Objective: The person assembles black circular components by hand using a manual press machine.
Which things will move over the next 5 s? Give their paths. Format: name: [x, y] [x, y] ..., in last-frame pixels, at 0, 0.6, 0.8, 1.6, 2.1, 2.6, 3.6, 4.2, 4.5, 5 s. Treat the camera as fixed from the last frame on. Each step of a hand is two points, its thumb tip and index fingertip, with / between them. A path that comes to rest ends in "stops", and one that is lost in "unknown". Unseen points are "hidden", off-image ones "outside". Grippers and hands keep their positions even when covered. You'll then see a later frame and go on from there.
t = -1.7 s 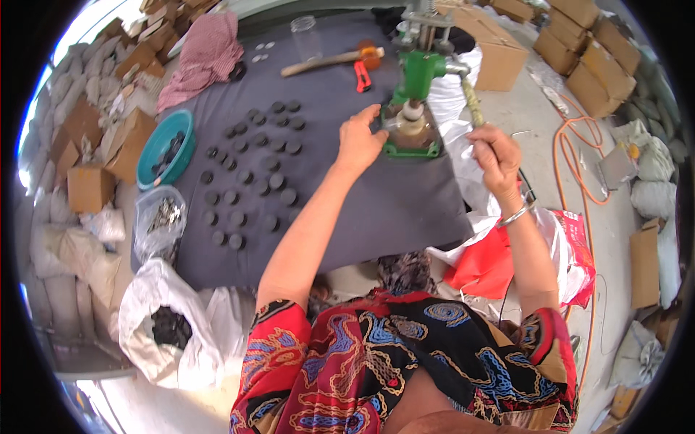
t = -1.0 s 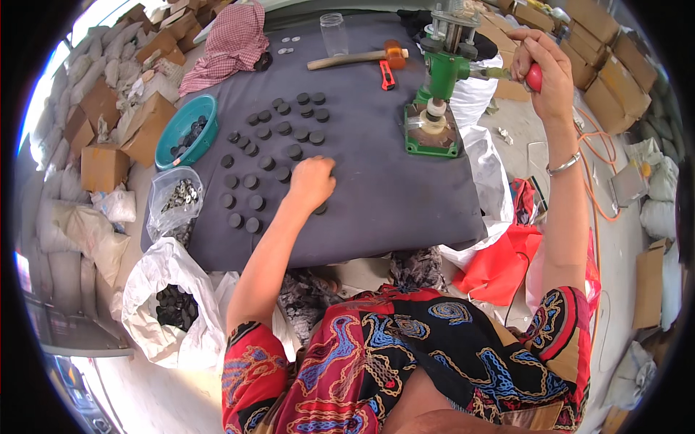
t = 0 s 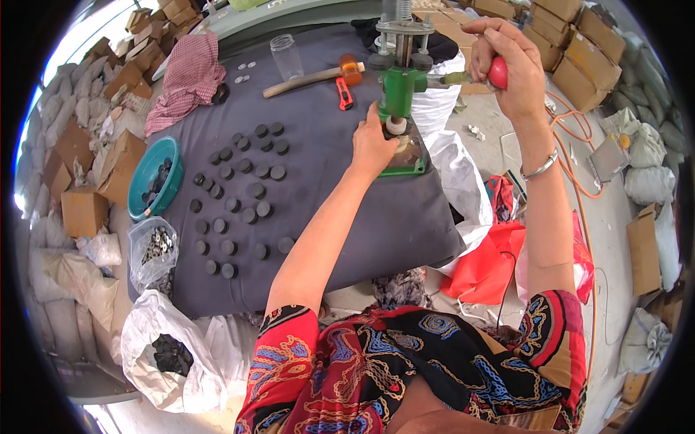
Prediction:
press lever with red knob: [472, 76] [464, 113] [458, 126] [466, 81] [469, 81] [473, 84] [468, 97] [468, 71] [469, 71] [455, 127]
black round disc: [286, 245] [286, 245] [292, 237] [319, 205] [385, 132] [390, 133] [394, 135] [394, 135] hidden hidden
black round disc: [261, 252] [261, 252] [261, 252] [261, 252] [261, 252] [261, 252] [262, 255] [377, 136] [387, 133] [384, 137]
left hand: [396, 140]/[376, 104] [393, 142]/[368, 111] [358, 151]/[344, 122] [324, 211]/[322, 189] [385, 140]/[372, 108] [403, 139]/[378, 108] [270, 261]/[266, 239] [385, 145]/[367, 110] [399, 140]/[374, 104] [390, 143]/[363, 109]
right hand: [490, 33]/[464, 28] [485, 113]/[465, 108] [465, 160]/[456, 155] [487, 39]/[463, 33] [492, 44]/[467, 38] [497, 52]/[471, 46] [486, 71]/[467, 64] [487, 23]/[461, 17] [492, 27]/[464, 19] [468, 151]/[459, 143]

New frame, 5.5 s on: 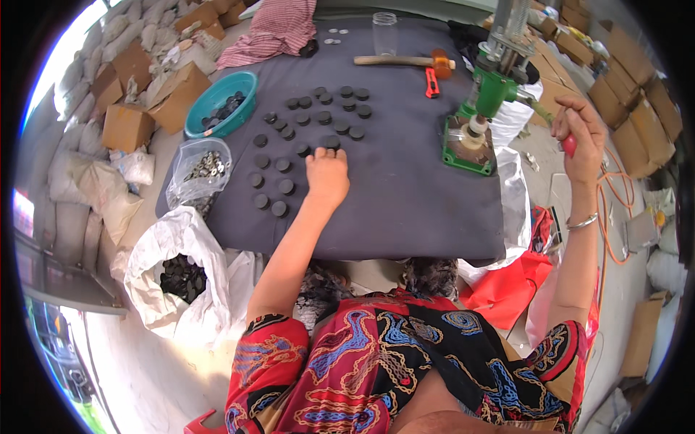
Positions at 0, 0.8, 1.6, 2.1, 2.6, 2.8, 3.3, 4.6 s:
press lever with red knob: [546, 117] [553, 107] [559, 100] [560, 103] [534, 140] [550, 129] [576, 116] [534, 140]
black round disc: [345, 165] [361, 175] [472, 129] [472, 129] [476, 135] [476, 135] [476, 135] hidden
black round disc: [279, 208] [279, 208] [279, 208] [279, 208] [279, 208] [279, 208] [286, 198] [465, 132]
left hand: [339, 165]/[338, 151] [364, 180]/[363, 160] [477, 142]/[468, 104] [476, 140]/[463, 104] [437, 149]/[434, 121] [352, 172]/[349, 153] [305, 207]/[296, 192] [467, 140]/[455, 104]
right hand: [569, 113]/[556, 101] [578, 85]/[561, 72] [584, 70]/[563, 57] [585, 77]/[566, 66] [534, 171]/[530, 165] [570, 131]/[560, 120] [592, 90]/[580, 78] [530, 173]/[528, 166]

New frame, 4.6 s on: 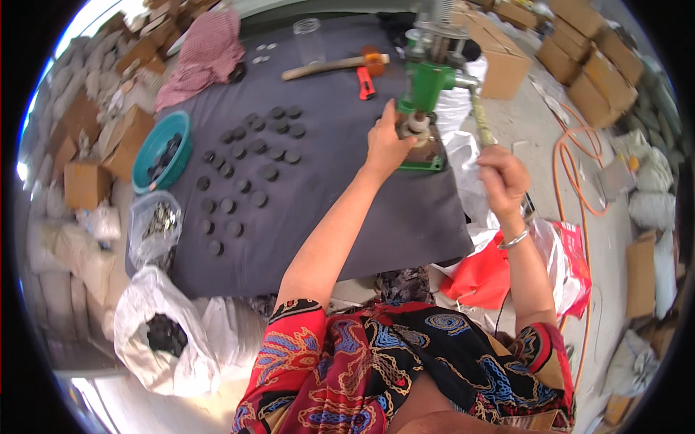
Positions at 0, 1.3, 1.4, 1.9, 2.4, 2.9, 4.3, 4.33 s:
press lever with red knob: [483, 128] [504, 80] [506, 81] [492, 111] [493, 105] [501, 77] [484, 117] [484, 115]
black round disc: [260, 200] [396, 134] [407, 128] [410, 128] [416, 129] [416, 129] hidden hidden
black round disc: [270, 173] [270, 173] [270, 173] [270, 173] [277, 178] [284, 184] [419, 129] [419, 129]
left hand: [412, 137]/[393, 102] [402, 142]/[389, 112] [412, 139]/[399, 107] [418, 136]/[397, 101] [283, 168]/[277, 150] [295, 186]/[287, 167] [337, 143]/[328, 124] [327, 147]/[318, 130]
right hand: [484, 165]/[481, 159] [528, 42]/[506, 36] [529, 43]/[507, 36] [508, 125]/[498, 114] [514, 108]/[500, 98] [524, 41]/[503, 34] [488, 160]/[486, 155] [487, 156]/[484, 151]

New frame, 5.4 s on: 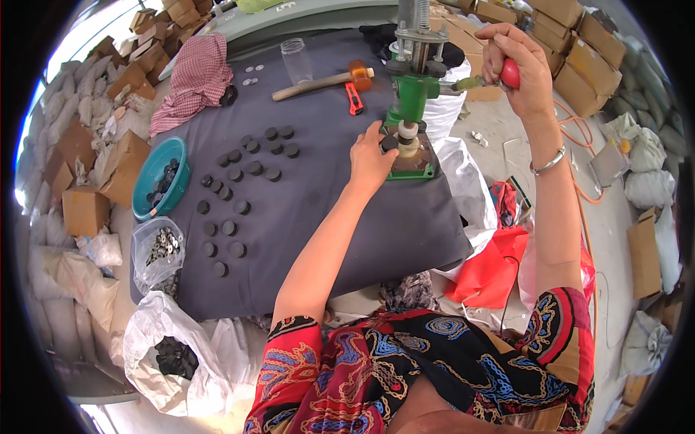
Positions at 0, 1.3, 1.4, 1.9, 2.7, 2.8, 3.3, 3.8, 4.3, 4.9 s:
press lever with red knob: [481, 80] [475, 97] [479, 88] [481, 79] [476, 104] [467, 126] [475, 100] [479, 75] [480, 76] [471, 119]
black round disc: [388, 143] [406, 140] [406, 140] [406, 140] [406, 140] hidden hidden hidden hidden hidden
black round disc: [273, 174] [279, 177] [294, 186] [379, 144] [398, 138] [397, 139] [403, 140] stops
black round disc: [291, 150] [291, 150] [291, 150] [291, 150] [291, 150] [291, 150] [290, 149] [306, 158] [392, 141] [395, 138]
left hand: [393, 153]/[377, 124] [297, 186]/[288, 169] [301, 187]/[293, 171] [388, 154]/[372, 125] [411, 143]/[383, 112] [409, 143]/[385, 111] [303, 158]/[296, 145] [312, 165]/[302, 150] [397, 150]/[385, 123] [403, 144]/[385, 117]
right hand: [500, 38]/[478, 33] [497, 80]/[481, 76] [500, 50]/[480, 48] [500, 36]/[478, 34] [501, 102]/[483, 94] [478, 162]/[472, 153] [492, 85]/[478, 80] [494, 29]/[473, 29] [499, 28]/[475, 28] [483, 149]/[477, 140]

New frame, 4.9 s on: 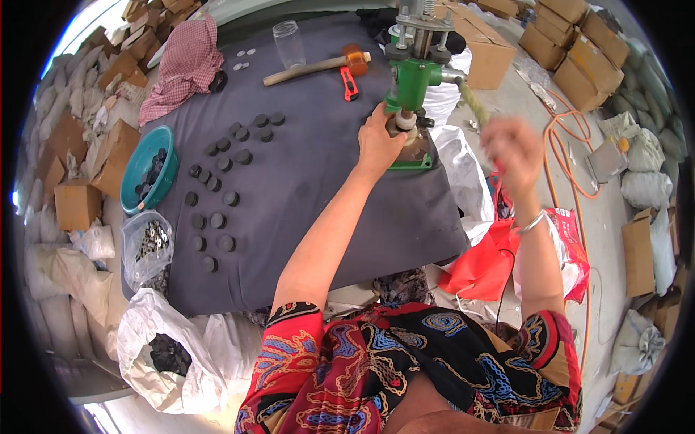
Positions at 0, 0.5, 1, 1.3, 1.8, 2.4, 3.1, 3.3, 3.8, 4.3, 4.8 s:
press lever with red knob: [479, 113] [482, 95] [491, 63] [493, 63] [494, 66] [481, 111] [491, 77] [491, 78] [491, 58] [493, 62] [481, 108]
black round disc: [265, 135] [281, 140] [299, 147] [367, 134] [402, 126] stops
black round disc: [277, 118] [277, 118] [277, 118] [277, 118] [277, 118] [277, 118] [280, 118] [292, 124] [311, 127] [394, 127] [397, 125]
left hand: [402, 133]/[384, 104] [275, 133]/[270, 126] [303, 149]/[298, 136] [372, 141]/[359, 114] [410, 133]/[388, 99] [343, 120]/[333, 100] [294, 127]/[291, 114] [299, 131]/[295, 120] [315, 132]/[305, 120] [402, 135]/[389, 107] [404, 134]/[386, 103]
right hand: [491, 146]/[484, 135] [502, 97]/[489, 93] [508, 11]/[488, 15] [512, 13]/[489, 15] [514, 17]/[490, 20] [489, 147]/[485, 143] [514, 50]/[498, 52] [513, 49]/[496, 52] [511, 7]/[492, 15] [517, 10]/[492, 15] [495, 132]/[488, 129]

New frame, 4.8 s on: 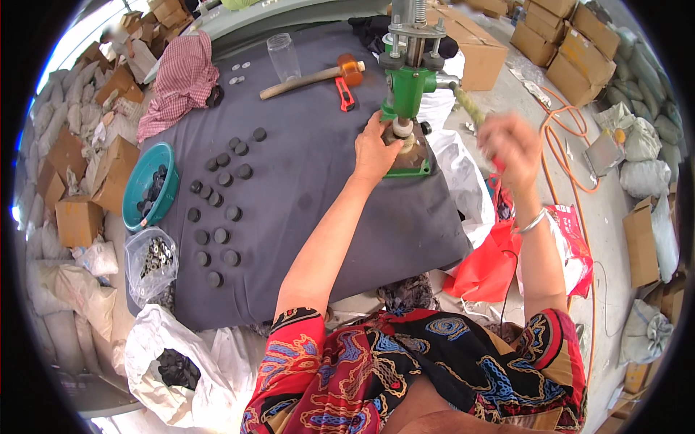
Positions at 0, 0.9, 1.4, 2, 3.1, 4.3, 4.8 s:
press lever with red knob: [476, 115] [483, 80] [485, 75] [489, 75] [481, 97] [485, 73] [488, 77]
black round disc: [260, 135] [260, 135] [284, 149] [392, 137] [403, 137] stops
black round disc: [241, 149] [241, 149] [241, 149] [241, 149] hidden [306, 154] [395, 138]
left hand: [401, 142]/[381, 113] [294, 146]/[285, 135] [289, 153]/[279, 141] [396, 145]/[383, 112] [262, 141]/[250, 140] [314, 159]/[303, 142] [397, 146]/[383, 113]
right hand: [491, 137]/[484, 136] [509, 40]/[494, 48] [502, 28]/[487, 38] [506, 27]/[485, 33] [500, 86]/[488, 90] [504, 28]/[486, 34] [507, 28]/[486, 35]

